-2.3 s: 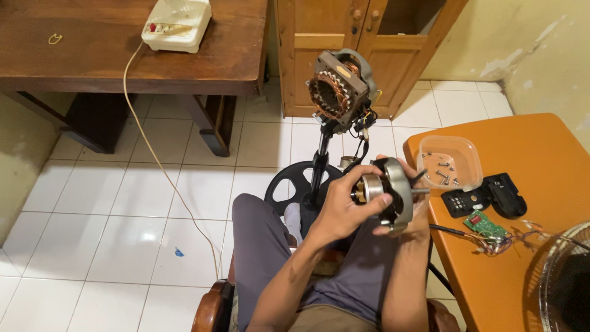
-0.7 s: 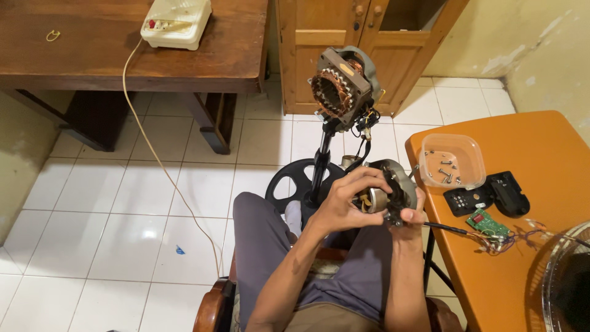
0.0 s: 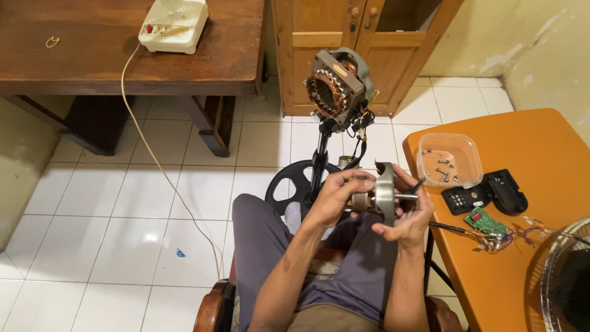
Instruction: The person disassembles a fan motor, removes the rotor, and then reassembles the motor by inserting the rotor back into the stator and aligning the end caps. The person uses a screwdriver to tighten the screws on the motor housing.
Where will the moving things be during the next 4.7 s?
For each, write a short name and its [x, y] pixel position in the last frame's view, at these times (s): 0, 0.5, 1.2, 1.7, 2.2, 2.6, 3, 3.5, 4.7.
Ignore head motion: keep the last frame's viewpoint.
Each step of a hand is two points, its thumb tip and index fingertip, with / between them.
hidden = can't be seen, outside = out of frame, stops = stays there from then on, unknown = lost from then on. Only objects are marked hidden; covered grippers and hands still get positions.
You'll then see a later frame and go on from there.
grey motor end cap with rotor and shaft: [383, 195] [371, 201] [395, 201] [392, 201] [397, 197] [403, 198] [378, 205] [385, 195] [358, 179]
black-handled screwdriver: [415, 188] [403, 200] [410, 174] [423, 187] [428, 179] [438, 202] [410, 202] [422, 191] [387, 176]
left hand: [368, 183]/[374, 182] [354, 176]/[364, 185] [376, 237]/[392, 212] [374, 226]/[375, 185] [384, 232]/[371, 171] [286, 179]/[314, 144] [293, 188]/[314, 132] [362, 184]/[354, 155] [339, 175]/[342, 160]
right hand: [375, 222]/[398, 167] [360, 229]/[389, 172] [423, 209]/[388, 187] [409, 218]/[404, 180] [423, 214]/[405, 178] [403, 230]/[422, 185] [376, 240]/[389, 192] [390, 224]/[400, 180] [351, 197]/[365, 167]

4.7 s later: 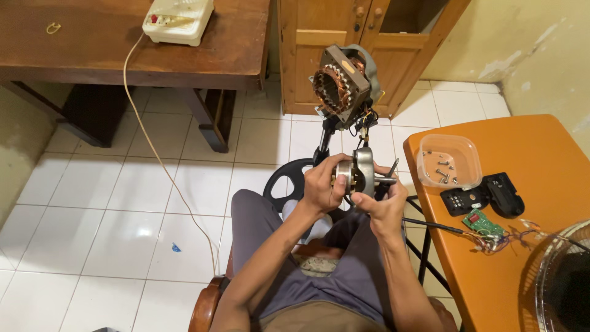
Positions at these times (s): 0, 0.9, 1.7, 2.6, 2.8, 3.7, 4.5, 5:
grey motor end cap with rotor and shaft: [360, 176] [375, 184] [354, 194] [348, 188] [337, 187] [354, 182] [394, 182] [382, 152]
stator with copper windings: [339, 85] [339, 85] [339, 85] [339, 85] [339, 85] [339, 85] [339, 85] [347, 73]
black-handled screwdriver: [389, 174] [399, 174] [384, 204] [385, 201] [384, 196] [373, 204] [420, 154] [412, 158]
left hand: [343, 171]/[346, 157] [362, 185]/[361, 159] [344, 164]/[355, 185] [338, 176]/[350, 163] [328, 170]/[341, 169] [336, 182]/[345, 165] [318, 104]/[322, 84] [337, 60]/[342, 44]
right hand: [353, 194]/[368, 165] [379, 207]/[375, 182] [338, 226]/[365, 172] [357, 222]/[379, 170] [383, 200]/[372, 177] [376, 192]/[362, 198] [417, 186]/[395, 175] [406, 162]/[395, 157]

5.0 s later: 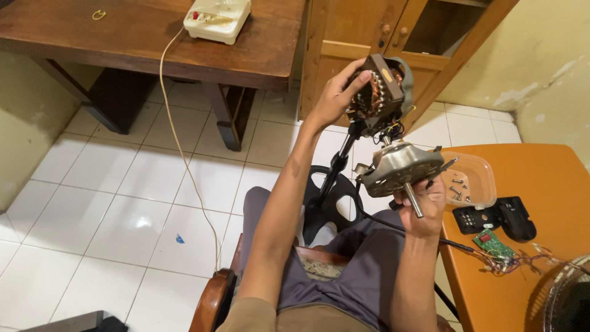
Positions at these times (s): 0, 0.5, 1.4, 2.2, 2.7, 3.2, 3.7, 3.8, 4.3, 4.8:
grey motor end cap with rotor and shaft: [402, 168] [400, 162] [401, 132] [383, 124] [377, 125] [377, 120] [380, 114] [379, 111] [378, 115] [382, 132]
stator with copper windings: [376, 89] [373, 96] [375, 91] [376, 89] [377, 92] [380, 89] [383, 83] [382, 80] [380, 87] [385, 105]
grey rear motor housing on fan stand: [399, 81] [393, 83] [382, 70] [379, 69] [379, 68] [383, 68] [384, 65] [383, 62] [381, 63] [385, 72]
black-handled screwdriver: [431, 177] [427, 175] [431, 148] [414, 139] [409, 139] [408, 135] [411, 129] [411, 126] [409, 129] [413, 140]
left hand: [366, 76]/[372, 63] [365, 85]/[370, 59] [343, 84]/[354, 62] [354, 134]/[351, 70] [363, 134]/[353, 68] [350, 99]/[356, 69] [355, 93]/[357, 68] [356, 90]/[357, 66] [355, 94]/[358, 79] [363, 115]/[364, 99]
right hand: [425, 180]/[415, 175] [424, 174]/[415, 166] [423, 145]/[419, 133] [404, 134]/[403, 124] [398, 133]/[397, 128] [398, 130]/[397, 124] [403, 123]/[398, 113] [402, 120]/[397, 108] [397, 124]/[396, 122] [402, 137]/[400, 131]

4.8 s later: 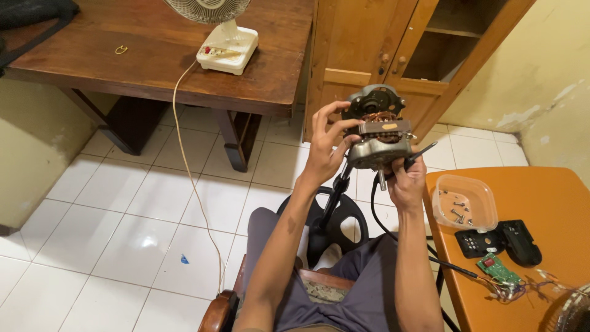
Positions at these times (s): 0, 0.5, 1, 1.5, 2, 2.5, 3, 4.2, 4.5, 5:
grey motor end cap with rotor and shaft: [379, 153] [381, 170] [397, 201] [386, 201] [378, 194] [385, 191] [400, 190] [401, 185] [397, 185] [393, 185]
stator with copper windings: [380, 129] [381, 146] [383, 176] [368, 179] [360, 172] [363, 170] [380, 178] [384, 175] [381, 175] [377, 175]
grey rear motor housing on fan stand: [376, 101] [376, 118] stops
black-handled screwdriver: [409, 160] [412, 170] [427, 181] [415, 188] [420, 194] [416, 216] [416, 204] [416, 198] stops
left hand: [360, 138]/[360, 123] [364, 157]/[364, 140] [375, 202]/[373, 163] [365, 203]/[378, 159] [348, 187]/[367, 154] [365, 187]/[362, 148] [362, 178]/[370, 153] [369, 169]/[376, 150] [365, 170]/[374, 151] [357, 169]/[371, 152]
right hand: [399, 158]/[397, 152] [403, 170]/[397, 160] [406, 187]/[401, 172] [403, 192]/[395, 185] [400, 189]/[402, 172] [395, 234]/[414, 171] [382, 223]/[404, 173] [377, 219]/[396, 173] [376, 219]/[398, 170] [375, 216]/[401, 167]

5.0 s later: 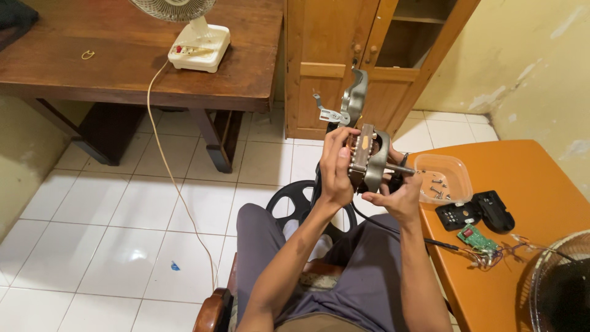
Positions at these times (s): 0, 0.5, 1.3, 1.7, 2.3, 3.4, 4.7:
grey motor end cap with rotor and shaft: [377, 163] [385, 164] [393, 168] [386, 163] [362, 166] [343, 146] [349, 130]
stator with copper windings: [361, 155] [367, 157] [374, 160] [368, 156] [347, 150] [341, 123] [351, 107]
black-handled screwdriver: [397, 176] [406, 175] [409, 176] [408, 176] [418, 167] [391, 113] [406, 137]
left hand: [342, 148]/[355, 133] [348, 153]/[358, 133] [365, 160]/[363, 137] [384, 190]/[363, 133] [352, 185]/[348, 133] [327, 149]/[336, 116] [331, 131]/[344, 101]
right hand: [363, 195]/[384, 147] [371, 197]/[394, 143] [380, 203]/[394, 161] [377, 183]/[396, 147] [396, 164]/[396, 141] [366, 108]/[373, 94] [374, 133]/[385, 113]

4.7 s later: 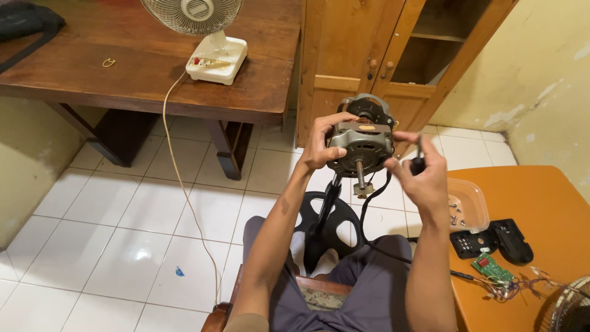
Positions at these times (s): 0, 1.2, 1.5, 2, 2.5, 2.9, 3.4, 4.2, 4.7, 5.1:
grey motor end cap with rotor and shaft: [360, 153] [363, 159] [371, 152] [368, 143] [370, 144] [369, 145] [367, 147] stops
stator with copper windings: [362, 130] [367, 136] [374, 129] [372, 121] [372, 120] [371, 121] stops
black-handled screwdriver: [418, 163] [404, 167] [410, 165] [408, 156] stops
left hand: [342, 153]/[356, 123] [326, 109]/[341, 96] [347, 106]/[362, 94] [341, 120]/[349, 100] [339, 119]/[347, 100] [339, 118]/[347, 99] [340, 117]/[348, 99] [341, 115]/[350, 98] [340, 114]/[349, 97] [345, 115]/[352, 101]
right hand: [385, 158]/[397, 137] [377, 164]/[392, 134] [388, 157]/[394, 131] [387, 147]/[393, 123] [388, 146]/[395, 121] [385, 148]/[396, 121] [387, 146]/[393, 121] stops

